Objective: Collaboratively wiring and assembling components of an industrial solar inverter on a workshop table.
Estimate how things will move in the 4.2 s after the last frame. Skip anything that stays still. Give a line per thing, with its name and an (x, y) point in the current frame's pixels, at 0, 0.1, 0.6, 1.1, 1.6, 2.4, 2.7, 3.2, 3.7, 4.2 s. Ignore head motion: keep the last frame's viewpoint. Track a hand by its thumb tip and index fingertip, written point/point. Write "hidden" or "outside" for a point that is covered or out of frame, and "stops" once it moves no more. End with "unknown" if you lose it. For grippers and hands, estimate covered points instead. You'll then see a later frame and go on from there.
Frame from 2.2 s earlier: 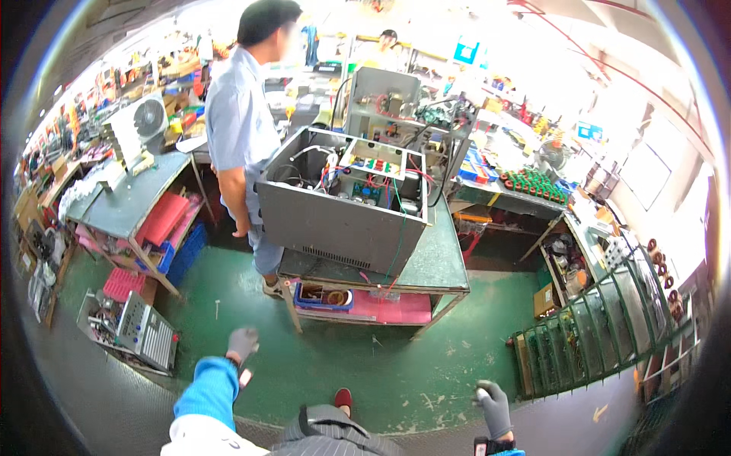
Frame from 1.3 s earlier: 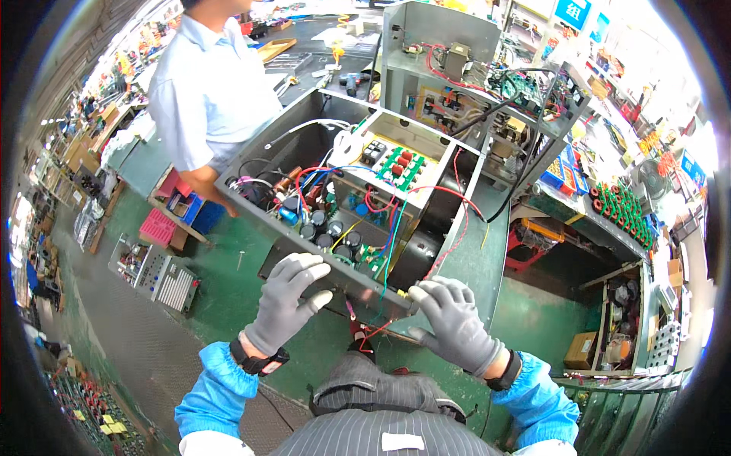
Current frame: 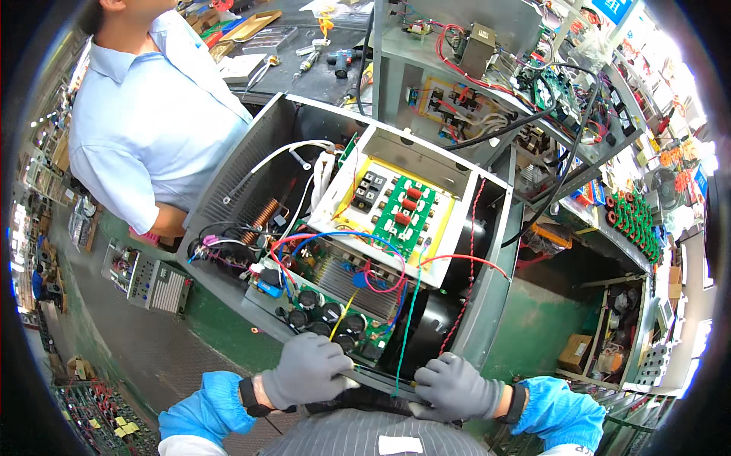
short red cable with ring terminal: (291, 239) (291, 239) (291, 239) (291, 239) (291, 239) (291, 239) (337, 266) (345, 284) (347, 268) (334, 280)
blue cable: (356, 234) (356, 234) (356, 234) (356, 234) (356, 234) (370, 279) (368, 273) (368, 273) (371, 284) (378, 289)
left hand: (352, 382)/(344, 371) (370, 388)/(360, 378) (401, 368)/(397, 341) (335, 219)/(356, 234) (345, 224)/(359, 238) (350, 232)/(354, 244) (355, 239)/(347, 240) (327, 297)/(321, 285) (335, 285)/(337, 270) (344, 330)/(378, 278)
right hand: (414, 409)/(429, 394) (433, 408)/(446, 393) (477, 396)/(475, 381) (450, 217)/(453, 203) (464, 137)/(461, 134) (396, 299)/(390, 270) (402, 270)/(399, 256) (377, 254)/(371, 247) (381, 296)/(389, 281) (397, 254)/(393, 233)

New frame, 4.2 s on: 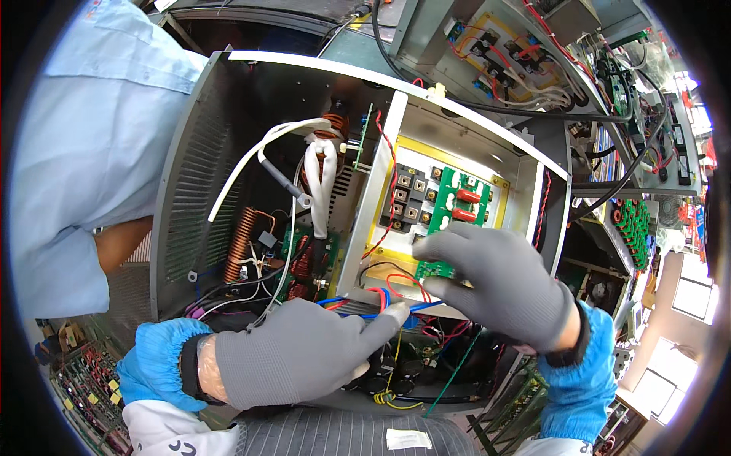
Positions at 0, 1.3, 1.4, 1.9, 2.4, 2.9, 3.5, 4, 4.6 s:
short red cable with ring terminal: (337, 304) (352, 290) stops
left hand: (352, 369)/(399, 308) (377, 217)/(373, 189) (380, 223)/(369, 194) (367, 222)/(368, 223) (358, 232)/(351, 212) stops
right hand: (432, 284)/(430, 253) (425, 361)/(429, 359) (408, 362)/(417, 359) (375, 355)/(391, 344) (376, 369)/(387, 354) (377, 376)/(382, 357) (385, 376)/(389, 362) (381, 383)/(386, 371) (371, 399)/(357, 383)

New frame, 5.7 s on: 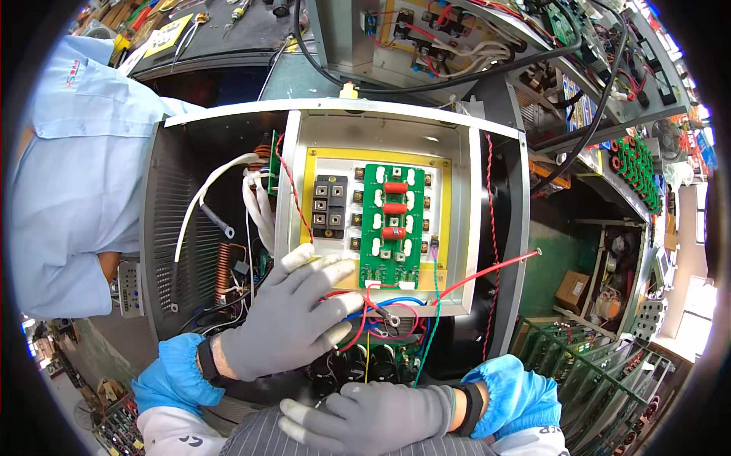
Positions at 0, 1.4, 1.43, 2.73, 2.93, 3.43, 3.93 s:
green twisted wire: (432, 336) (440, 349) (444, 347) (586, 266) (585, 260) (585, 422) (459, 432)
orange wire: hidden hidden hidden hidden (665, 323) (572, 439) (468, 360)
short red cable with ring terminal: (356, 301) (341, 340) (341, 341) (331, 352) (331, 356) (282, 374) outside
left hand: (345, 330)/(356, 296) (332, 339)/(347, 334) (332, 339)/(347, 333) (333, 344)/(347, 332) (333, 339)/(345, 326) (268, 350)/(284, 325) (487, 407)/(505, 394)
right hand: (330, 430)/(293, 418) (432, 386)/(438, 342) (438, 391)/(440, 351) unknown

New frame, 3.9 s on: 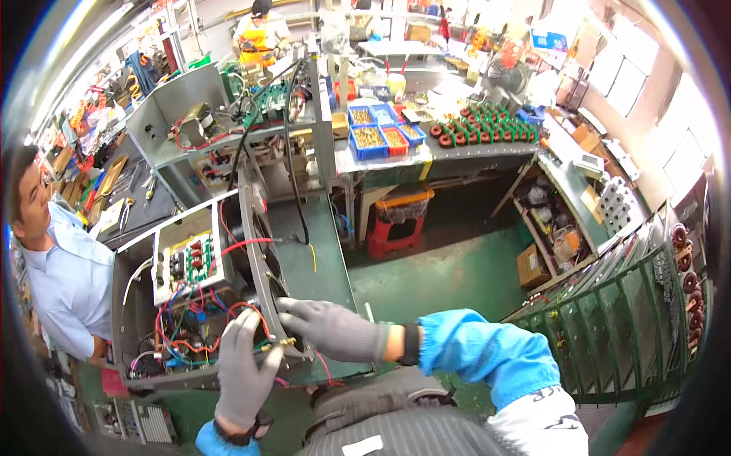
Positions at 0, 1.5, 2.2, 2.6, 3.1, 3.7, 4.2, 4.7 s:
left hand: (274, 348)/(252, 315) (433, 227)/(428, 230) (432, 304)/(429, 307) (442, 223)/(438, 225) (475, 243)/(471, 247) (485, 245)/(483, 250) (476, 237)/(473, 237) (485, 229)/(480, 234)
right hand: (312, 341)/(287, 316) (502, 210)/(497, 208) (527, 185)/(525, 185) (535, 175)/(533, 176) (528, 164)/(526, 165) (539, 159)/(538, 160) (567, 150)/(567, 149) (538, 153)/(537, 154)

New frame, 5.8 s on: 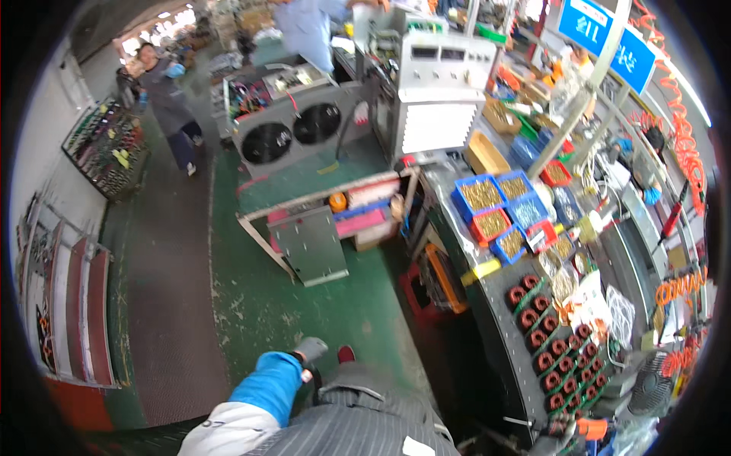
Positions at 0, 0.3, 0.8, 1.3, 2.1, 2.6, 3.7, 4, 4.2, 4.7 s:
orange electric screwdriver: (577, 429) (578, 398) (513, 307) (560, 270) hidden hidden hidden hidden hidden hidden
left hand: (324, 351)/(324, 352) (299, 354)/(301, 357) (297, 336)/(300, 336) (290, 334)/(293, 335) (331, 321)/(332, 323) (333, 346)/(331, 344) (241, 203)/(244, 198) (229, 166)/(228, 162) (238, 136)/(236, 130) (257, 117)/(255, 113)
right hand: (574, 422)/(575, 412) (554, 397)/(561, 382) (449, 320)/(511, 244) (527, 257)/(539, 250) outside (538, 409)/(539, 411) (321, 110)/(315, 105) (323, 84)/(321, 77) (336, 91)/(336, 86) (336, 83)/(340, 80)

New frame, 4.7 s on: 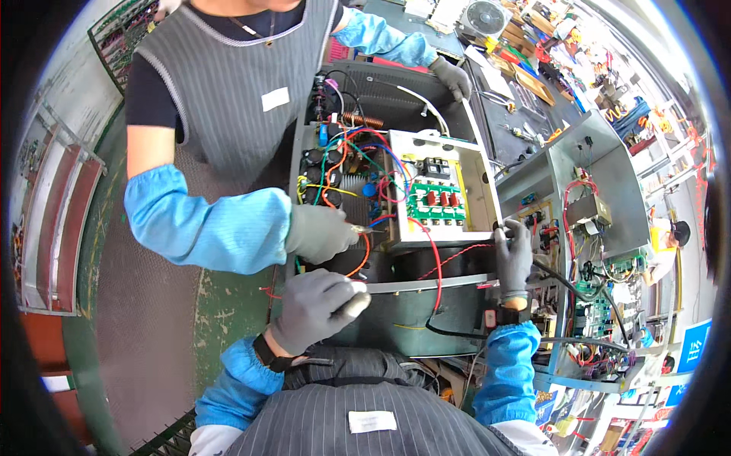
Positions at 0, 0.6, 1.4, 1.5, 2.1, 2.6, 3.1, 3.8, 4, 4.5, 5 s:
left hand: (362, 299)/(360, 291) (361, 299)/(352, 294) (362, 299)/(351, 294) (363, 299)/(352, 294) (361, 292)/(348, 293) (362, 294)/(349, 293) (360, 296)/(348, 297) (357, 298)/(345, 298) (352, 298)/(341, 299) (348, 303)/(338, 304) (350, 308)/(341, 306)
right hand: (501, 232)/(507, 224) (509, 238)/(507, 225) (510, 240)/(508, 231) (511, 240)/(508, 230) (509, 240)/(506, 229) (508, 241)/(506, 231) (509, 242)/(507, 232) (509, 234)/(505, 224) (488, 205)/(478, 194) (456, 174)/(455, 175) (463, 171)/(458, 172)

